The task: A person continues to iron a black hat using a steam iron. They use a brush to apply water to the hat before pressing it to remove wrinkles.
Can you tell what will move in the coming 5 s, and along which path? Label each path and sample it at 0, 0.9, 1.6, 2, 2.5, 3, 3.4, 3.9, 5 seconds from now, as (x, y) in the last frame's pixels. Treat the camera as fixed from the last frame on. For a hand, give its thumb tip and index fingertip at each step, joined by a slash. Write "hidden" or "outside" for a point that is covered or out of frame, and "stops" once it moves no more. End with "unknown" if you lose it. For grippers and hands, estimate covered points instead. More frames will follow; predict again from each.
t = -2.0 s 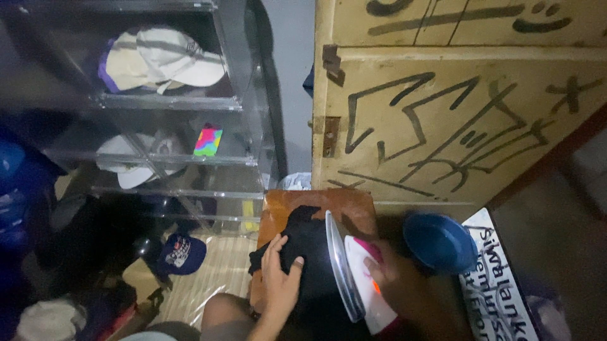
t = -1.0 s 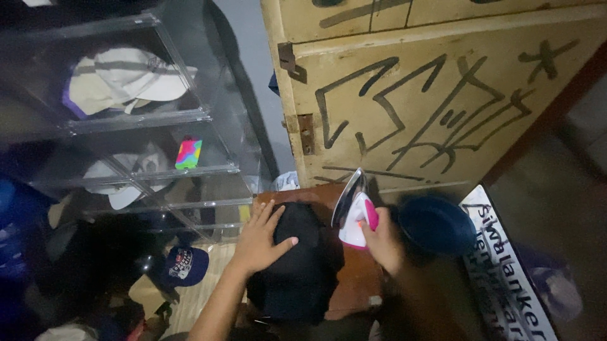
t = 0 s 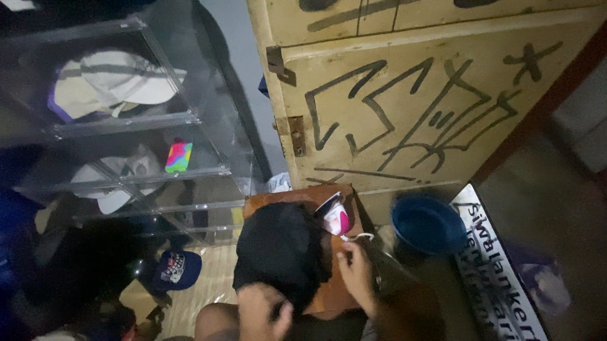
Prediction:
white and pink iron: (335, 215) (335, 215) (335, 215) (335, 215) (335, 215) (335, 215) (335, 215) (335, 215) (352, 268)
left hand: (286, 301)/(281, 294) (287, 336)/(282, 337) (239, 292)/(234, 287) (216, 280)/(221, 279) (212, 263)/(218, 266) (249, 293)/(250, 284) (241, 308)/(247, 307) (232, 304)/(231, 301) (291, 215)/(285, 198)
right hand: (340, 252)/(343, 242) (329, 241)/(328, 245) (315, 279)/(318, 269) (317, 276)/(319, 275) (330, 275)/(330, 273) (322, 254)/(322, 246) (335, 243)/(333, 243) (347, 242)/(351, 234) (366, 254)/(365, 258)

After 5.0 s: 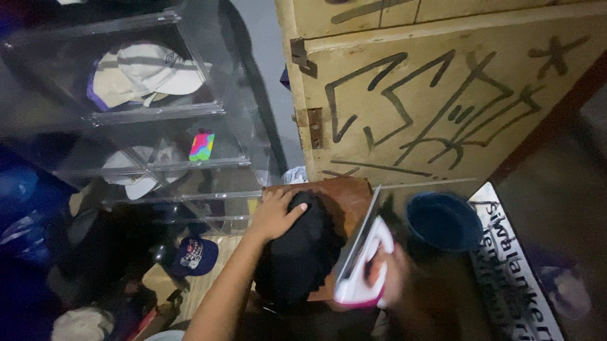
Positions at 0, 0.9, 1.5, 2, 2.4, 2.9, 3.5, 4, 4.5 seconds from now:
white and pink iron: (364, 260) (348, 283) (349, 278) (355, 276) (347, 259) (352, 252) (358, 257) (370, 278) (359, 255)
black cloth-covered hat: (298, 248) (300, 255) (305, 254) stops
left hand: (305, 206)/(299, 190) (288, 211)/(284, 197) (294, 212)/(285, 208) (294, 213)/(287, 205) (293, 214)/(285, 205) (293, 209)/(283, 207) (296, 214)/(285, 207) (291, 213)/(283, 209) (288, 209)/(284, 205)
right hand: (380, 248)/(378, 252) (362, 271)/(356, 273) (365, 266)/(360, 271) (370, 268)/(371, 270) (366, 247)/(363, 243) (368, 236)/(365, 236) (371, 241)/(369, 240) (376, 252)/(368, 250) (358, 223)/(363, 220)

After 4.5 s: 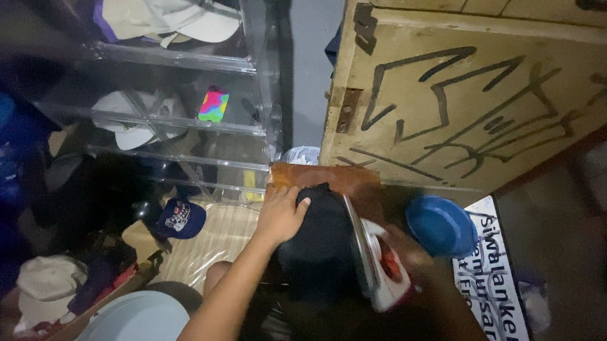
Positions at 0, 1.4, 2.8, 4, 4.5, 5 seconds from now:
white and pink iron: (377, 259) (357, 245) (346, 209) (348, 223) (345, 217) (337, 197)
black cloth-covered hat: (317, 242) (322, 244) (329, 237) stops
left hand: (308, 198)/(301, 192) (310, 195)/(300, 189) (305, 180)/(303, 179) (301, 187)/(301, 183) stops
right hand: (376, 223)/(377, 220) (362, 219)/(369, 220) (345, 184)/(354, 179) (351, 203)/(354, 206) (349, 195)/(351, 197) (339, 170)/(345, 178)

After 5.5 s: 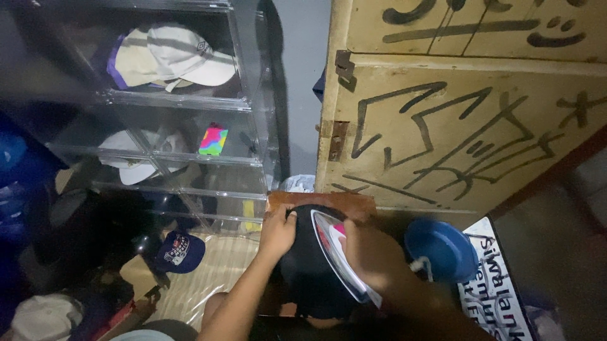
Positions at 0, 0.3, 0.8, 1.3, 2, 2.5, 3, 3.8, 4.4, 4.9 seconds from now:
white and pink iron: (341, 254) (328, 219) (345, 251) (330, 219) (327, 214) (344, 248) (329, 217) (328, 215) (340, 234) (338, 231)
right hand: (340, 236)/(346, 235) (324, 192)/(331, 195) (348, 229)/(351, 233) (322, 197)/(333, 193) (320, 182)/(330, 186) (342, 230)/(352, 232) (325, 190)/(334, 188) (324, 187)/(332, 188) (338, 211)/(348, 210) (332, 208)/(342, 199)

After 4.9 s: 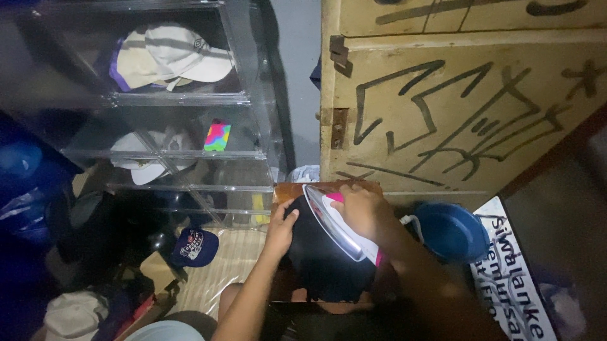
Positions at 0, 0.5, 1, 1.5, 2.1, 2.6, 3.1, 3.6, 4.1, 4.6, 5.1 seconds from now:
white and pink iron: (340, 223) (338, 219) (334, 219) (339, 228) (323, 206) (337, 230) (332, 210) (330, 216) (333, 215) (329, 213) (340, 231)
right hand: (332, 200)/(343, 190) (334, 190)/(341, 191) (331, 192)/(338, 194) (339, 205)/(345, 204) (304, 188)/(315, 182) (330, 207)/(344, 204) (318, 191)/(333, 192) (319, 199)/(333, 194) (327, 193)/(340, 196) (315, 197)/(332, 196) (332, 212)/(346, 211)

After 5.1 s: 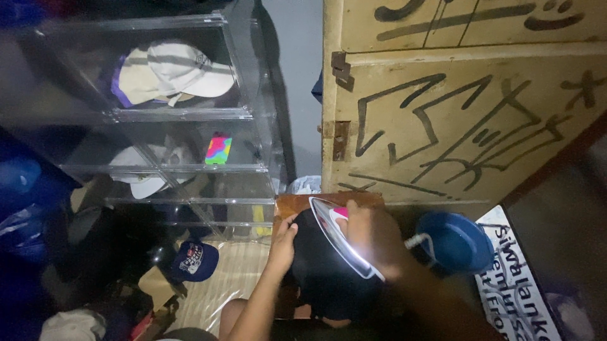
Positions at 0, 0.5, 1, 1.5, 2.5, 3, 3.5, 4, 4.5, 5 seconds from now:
white and pink iron: (345, 237) (332, 213) (349, 246) (331, 211) (329, 208) (348, 241) (344, 232) (346, 231) (330, 213) (287, 215)
left hand: (293, 225)/(298, 216) (292, 223)/(297, 214) (291, 224)/(295, 214) (290, 223)/(295, 213) (290, 222)/(294, 211) (292, 223)/(297, 214) (293, 222)/(297, 213) (326, 277)/(324, 258) (328, 283)/(322, 260) (329, 285)/(321, 262)
right hand: (337, 218)/(350, 217) (318, 192)/(330, 193) (345, 230)/(356, 226) (317, 193)/(329, 191) (315, 189)/(327, 187) (341, 223)/(355, 220) (336, 213)/(348, 208) (338, 210)/(350, 203) (306, 196)/(332, 196) (260, 220)/(275, 201)

